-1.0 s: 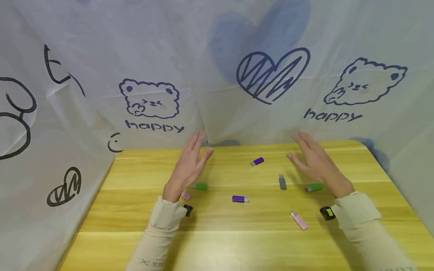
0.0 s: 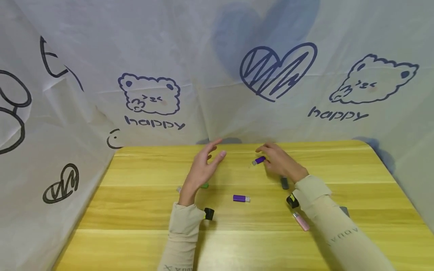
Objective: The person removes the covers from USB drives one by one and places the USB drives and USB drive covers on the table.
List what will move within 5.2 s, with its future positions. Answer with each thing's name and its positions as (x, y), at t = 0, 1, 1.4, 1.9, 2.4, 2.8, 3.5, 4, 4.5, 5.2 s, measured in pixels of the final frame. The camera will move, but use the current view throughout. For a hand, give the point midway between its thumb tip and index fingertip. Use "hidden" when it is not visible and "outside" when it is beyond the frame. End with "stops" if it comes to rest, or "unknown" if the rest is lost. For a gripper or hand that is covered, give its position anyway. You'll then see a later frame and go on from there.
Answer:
purple USB drive: (260, 160) (255, 155) (253, 154) (246, 160) (244, 161) (242, 162) (241, 162) (240, 162) (240, 162) (245, 164)
clear USB drive cover: (254, 163) (251, 153) (250, 151) (242, 156) (241, 158) (239, 158) (237, 158) (236, 158) (236, 158) (222, 153)
left hand: (222, 146) (229, 149) (232, 149) (233, 151) (238, 155) (237, 155) (235, 155) (234, 156) (234, 156) (221, 150)
right hand: (257, 155) (252, 155) (250, 155) (243, 159) (241, 160) (240, 160) (239, 162) (238, 162) (238, 162) (243, 164)

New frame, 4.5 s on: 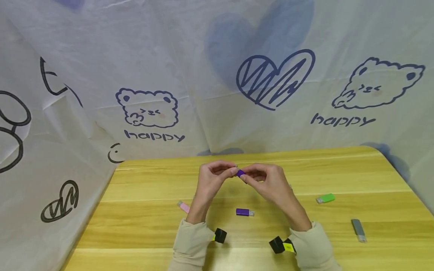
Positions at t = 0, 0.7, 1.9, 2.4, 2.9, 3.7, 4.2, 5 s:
purple USB drive: (240, 173) (245, 174) (254, 165) (252, 170) stops
clear USB drive cover: (236, 169) (221, 163) (219, 164) (217, 165) (219, 166) (230, 174) (236, 171) (245, 171)
left hand: (234, 166) (220, 160) (218, 162) (217, 162) (219, 164) (228, 171) (235, 168) (243, 168)
right hand: (239, 173) (244, 175) (252, 161) (250, 165) (251, 166) (267, 165) (282, 165) (299, 168)

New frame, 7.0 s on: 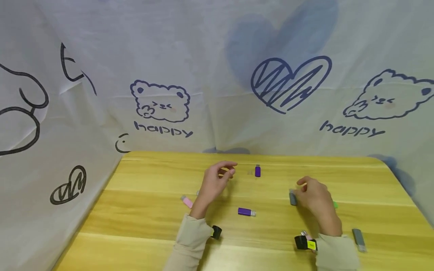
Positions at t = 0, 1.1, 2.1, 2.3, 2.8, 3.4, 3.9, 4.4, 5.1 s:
gray USB drive: (293, 199) (293, 194) (282, 177) (276, 178) (266, 180) (256, 180) (254, 180) (253, 180) (263, 180)
clear USB drive cover: (292, 191) (289, 190) (279, 175) (273, 175) (262, 177) (252, 176) (251, 177) (250, 177) (239, 172)
left hand: (234, 166) (238, 166) (243, 170) (245, 172) (247, 175) (249, 174) (247, 174) (247, 174) (236, 168)
right hand: (289, 185) (286, 191) (276, 176) (271, 176) (262, 177) (253, 177) (251, 178) (251, 178) (259, 175)

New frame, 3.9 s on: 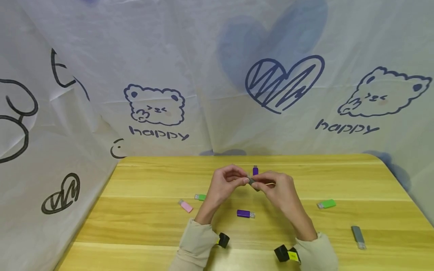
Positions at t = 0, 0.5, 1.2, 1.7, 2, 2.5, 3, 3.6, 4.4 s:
gray USB drive: (252, 181) (251, 181) (261, 181) (274, 177) (277, 171) stops
clear USB drive cover: (248, 178) (247, 178) (237, 173) (237, 173) (237, 173) (236, 173) (236, 174) (238, 174) (249, 179)
left hand: (245, 175) (245, 175) (233, 169) (235, 171) (234, 171) (234, 171) (234, 171) (235, 172) (246, 176)
right hand: (249, 179) (249, 179) (257, 176) (271, 172) (274, 166) (270, 166) (272, 168) (274, 164) (297, 172)

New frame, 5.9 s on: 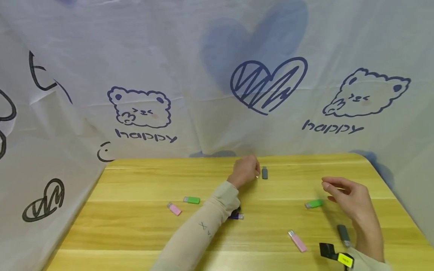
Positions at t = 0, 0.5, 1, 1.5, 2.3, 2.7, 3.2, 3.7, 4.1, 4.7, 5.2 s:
green USB drive: (315, 204) (315, 204) (315, 204) (315, 204) (315, 204) (315, 204) (312, 203) (314, 205) (310, 198) (282, 187) (256, 180)
clear USB drive cover: (308, 205) (308, 205) (308, 205) (308, 205) (308, 205) (308, 205) (307, 205) (309, 206) (306, 195) (279, 183) (253, 175)
left hand: (255, 171) (252, 165) (237, 170) (229, 173) (226, 172) stops
right hand: (315, 179) (312, 177) (305, 173) (302, 174) (297, 190) (302, 199) (303, 201) (306, 203) (303, 195) (279, 185) (253, 177)

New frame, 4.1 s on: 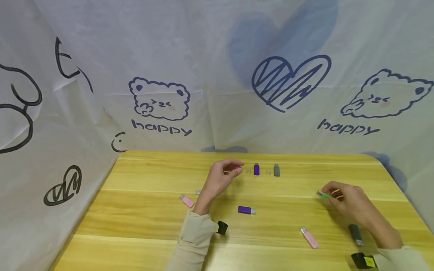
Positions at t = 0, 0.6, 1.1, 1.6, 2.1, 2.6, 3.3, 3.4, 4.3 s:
green USB drive: (325, 196) (299, 184) (273, 176) (264, 172) (258, 172) (253, 173) (252, 174) (253, 174) (258, 174)
clear USB drive cover: (319, 193) (294, 181) (268, 172) (259, 168) (254, 169) (249, 168) (248, 170) (249, 170) (238, 165)
right hand: (316, 193) (294, 183) (268, 173) (260, 170) (255, 170) (251, 171) (250, 172) (250, 172) (255, 171)

